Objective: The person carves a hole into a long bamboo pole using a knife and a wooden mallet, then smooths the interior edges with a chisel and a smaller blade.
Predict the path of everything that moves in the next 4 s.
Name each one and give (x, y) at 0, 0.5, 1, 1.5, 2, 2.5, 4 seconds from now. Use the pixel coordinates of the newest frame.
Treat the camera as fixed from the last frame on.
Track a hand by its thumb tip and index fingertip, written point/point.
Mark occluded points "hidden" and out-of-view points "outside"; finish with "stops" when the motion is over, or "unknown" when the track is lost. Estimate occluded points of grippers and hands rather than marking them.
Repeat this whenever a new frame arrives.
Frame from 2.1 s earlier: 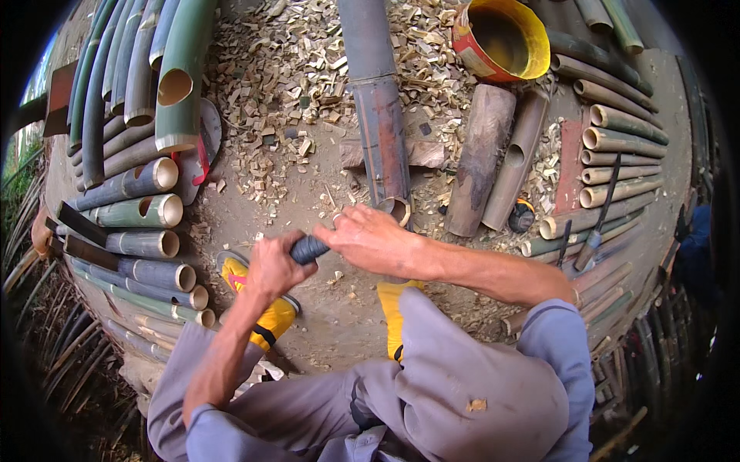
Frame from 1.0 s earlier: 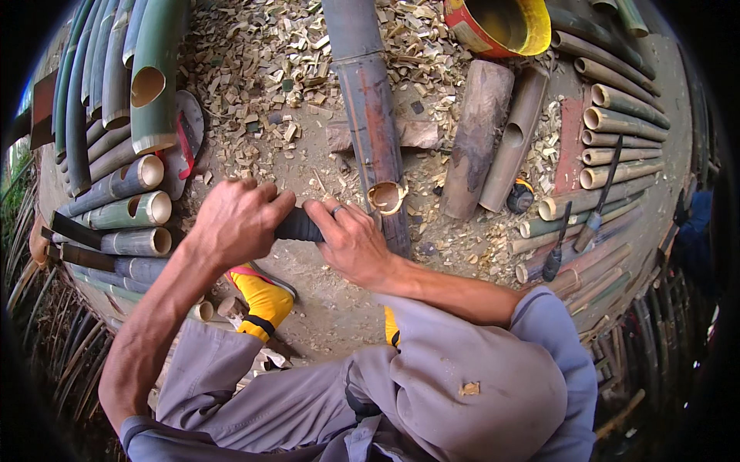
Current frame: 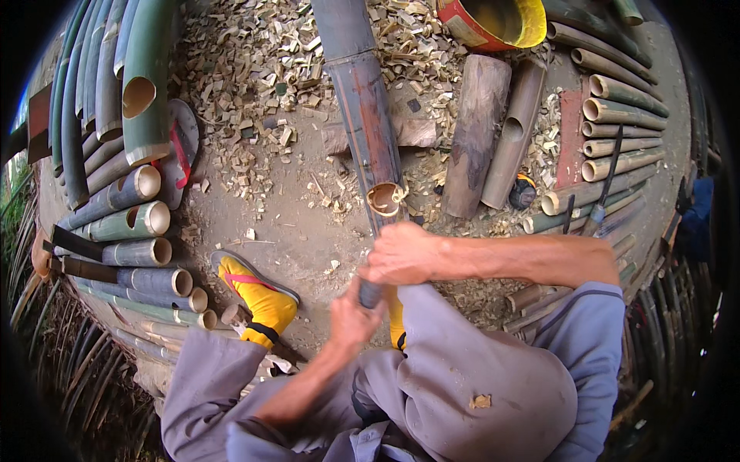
curved knife with dark wrapped handle: (376, 271) (331, 223) (332, 241) (330, 202) (386, 266) (324, 230) (461, 204)
left hand: (377, 301)/(359, 277) (285, 245)/(281, 227) (315, 255)/(310, 239) (272, 194)/(278, 183) (392, 296)/(376, 266) (294, 247)/(287, 231) (433, 199)/(448, 184)
right hand: (379, 266)/(377, 263) (338, 224)/(320, 211) (342, 225)/(332, 219) (336, 210)/(323, 186) (392, 265)/(389, 261) (337, 224)/(323, 215) (471, 201)/(433, 190)

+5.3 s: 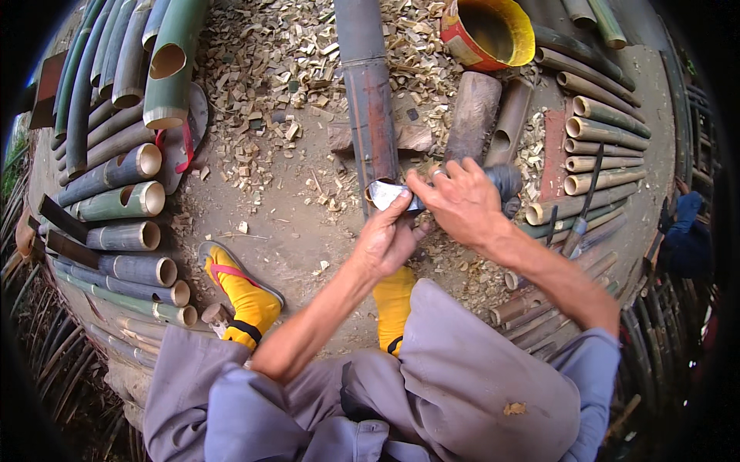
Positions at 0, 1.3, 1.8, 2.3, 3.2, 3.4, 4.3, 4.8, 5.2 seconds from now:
curved knife with dark wrapped handle: (439, 191) (550, 171) (552, 198) (552, 198) hidden hidden (533, 166) (525, 62) (524, 93)
short brown bamboo tube with side hole: (509, 125) (509, 125) (505, 177) (479, 261) (404, 259) (397, 264) (421, 241) (404, 260) (412, 260)
left hand: (404, 190)/(418, 183) (420, 243)/(419, 236) (439, 241)/(434, 218) (522, 311)/(539, 271) (486, 271)/(482, 249) (484, 262)/(475, 233) (490, 325)/(492, 233) (481, 294)/(486, 260) (486, 299)/(489, 274)
right hand: (432, 199)/(420, 177) (498, 175)/(527, 157) (491, 236)/(489, 195) (426, 246)/(460, 204) (462, 283)/(455, 218) (417, 271)/(413, 183) (524, 171)/(551, 168) (533, 73)/(527, 67) (525, 115)/(523, 86)

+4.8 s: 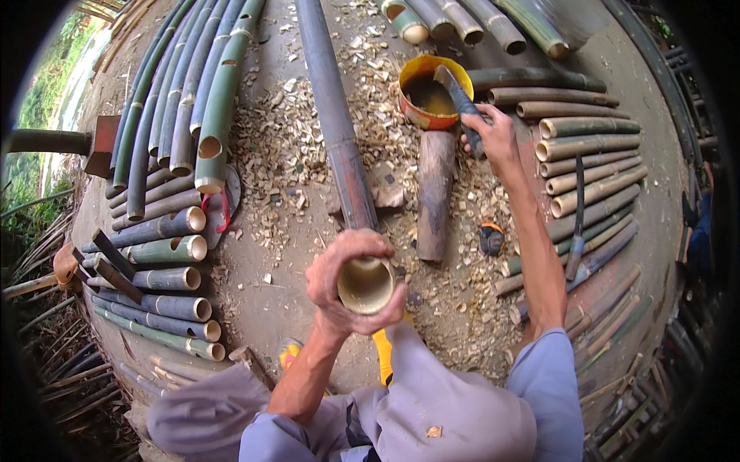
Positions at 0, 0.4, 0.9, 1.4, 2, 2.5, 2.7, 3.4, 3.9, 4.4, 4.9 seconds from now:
curved knife with dark wrapped handle: (465, 109) (470, 135) (456, 232) (447, 244) (442, 257) (407, 271) (416, 263) (416, 265) (434, 229) (425, 270) (388, 291)
short brown bamboo tube with side hole: (365, 277) (375, 279) (374, 284) (358, 292) (272, 263) (252, 274) stops
left hand: (403, 281)/(383, 245) (407, 285)/(389, 255) (403, 291)/(384, 261) (382, 305)/(360, 273) (274, 203)/(242, 167) (402, 249)/(405, 266) (400, 244)/(411, 256) (403, 242)/(415, 249) (394, 241)/(412, 228) (402, 253)/(420, 260) (382, 265)/(385, 283)
right hand: (467, 115)/(468, 112) (463, 152)/(465, 130) (440, 237)/(444, 221) (432, 244)/(436, 229) (430, 262)/(434, 238) (411, 281)/(408, 256) (416, 268)/(407, 239) (413, 265)/(408, 239) (415, 240)/(401, 226) (422, 269)/(410, 255) (383, 294)/(388, 281)

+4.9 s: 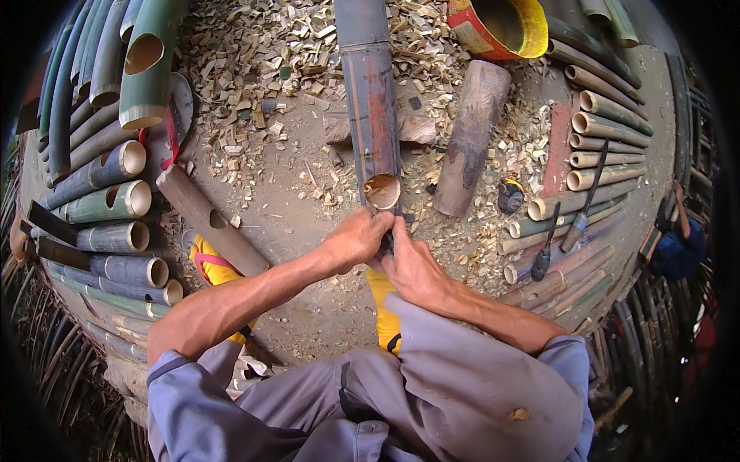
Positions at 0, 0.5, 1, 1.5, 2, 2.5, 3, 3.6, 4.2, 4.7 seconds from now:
curved knife with dark wrapped handle: (387, 239) (446, 171) (437, 224) (323, 215) (340, 245) (351, 262) (409, 141) (522, 193) (545, 172) (580, 238)
short brown bamboo tube with side hole: (213, 222) (213, 222) (213, 222) (213, 222) (213, 222) (213, 222) (213, 222) (213, 222) (231, 213) (383, 164)
left hand: (393, 216)/(392, 237) (391, 186)/(413, 170) (457, 272)/(452, 238) (276, 244)/(274, 216) (319, 287)/(315, 265) (338, 281)/(325, 253) (312, 129)/(316, 118) (354, 253)/(337, 208) (239, 209)/(202, 191) (407, 166)/(364, 78)
right hand: (393, 254)/(398, 236) (425, 185)/(418, 173) (433, 230)/(437, 216) (321, 244)/(307, 208) (336, 253)/(322, 252) (348, 260)/(331, 254) (347, 160)/(359, 118) (473, 186)/(500, 161) (521, 160)/(552, 160) (377, 248)/(408, 188)

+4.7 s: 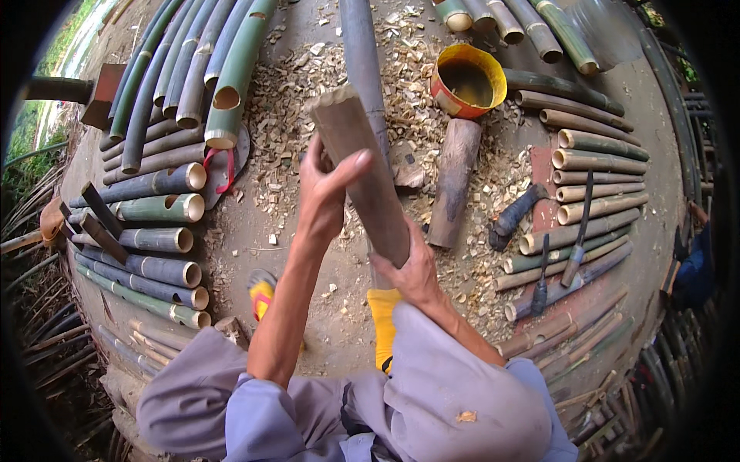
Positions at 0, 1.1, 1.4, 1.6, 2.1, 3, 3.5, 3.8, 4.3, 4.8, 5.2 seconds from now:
short brown bamboo tube with side hole: (364, 179) (331, 233) (342, 242) (342, 238) (355, 235) (401, 233) (406, 229) (418, 230) (424, 228) (420, 224) (424, 230)
thick wooden block mallet: (454, 182) (454, 182) (454, 182) (454, 182) (454, 182) (517, 295) (470, 345) (472, 311) (474, 315) (490, 306) (432, 291)
left hand: (364, 162)/(353, 128) (440, 254)/(422, 220) (466, 272)/(446, 235) (448, 253)/(429, 219) (439, 250)/(423, 217) (461, 246)/(451, 212) (463, 249)/(452, 215) (475, 257)/(467, 219) (471, 256)/(464, 218) (461, 257)/(454, 215) (358, 177)/(369, 164)
right hand: (370, 258)/(396, 214) (412, 221)/(456, 165) (443, 310)/(525, 202) (375, 198)/(412, 178) (418, 208)/(433, 166) (491, 305)/(576, 272) (468, 381)/(583, 347) (476, 351)/(552, 334) (468, 353)/(560, 355) (461, 341)/(535, 320) (457, 323)/(485, 301)

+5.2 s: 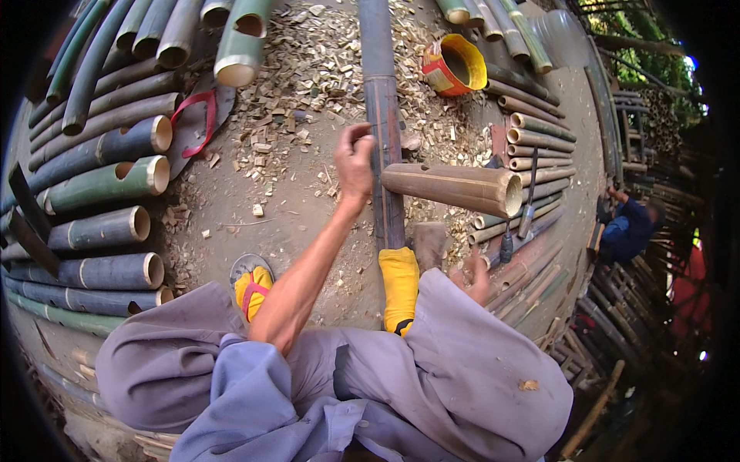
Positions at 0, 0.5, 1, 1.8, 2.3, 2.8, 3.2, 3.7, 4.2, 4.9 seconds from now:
curved knife with dark wrapped handle: hidden (504, 175) (504, 175) (504, 175) (504, 175) (486, 174) (498, 184) (412, 220) (435, 181) (411, 223)
short brown bamboo tube with side hole: (449, 186) (463, 194) (462, 199) (467, 188) (472, 220) (291, 145) stops
left hand: (387, 135)/(388, 125) (454, 178)/(453, 178) (450, 180)/(444, 173) (454, 169)/(454, 178) (467, 189)/(462, 186) (372, 189)/(343, 177) (397, 211)/(379, 196) (433, 210)/(423, 214) (419, 175)/(424, 171) (411, 205)/(418, 225)
right hand: (459, 275)/(478, 253) (508, 205)/(488, 188) (498, 183)/(486, 196) (510, 169)/(501, 179) (538, 202)/(521, 196) (477, 174)/(498, 165) (493, 181)/(504, 173) (429, 239)/(424, 209) (441, 182)/(424, 162) (422, 230)/(416, 218)

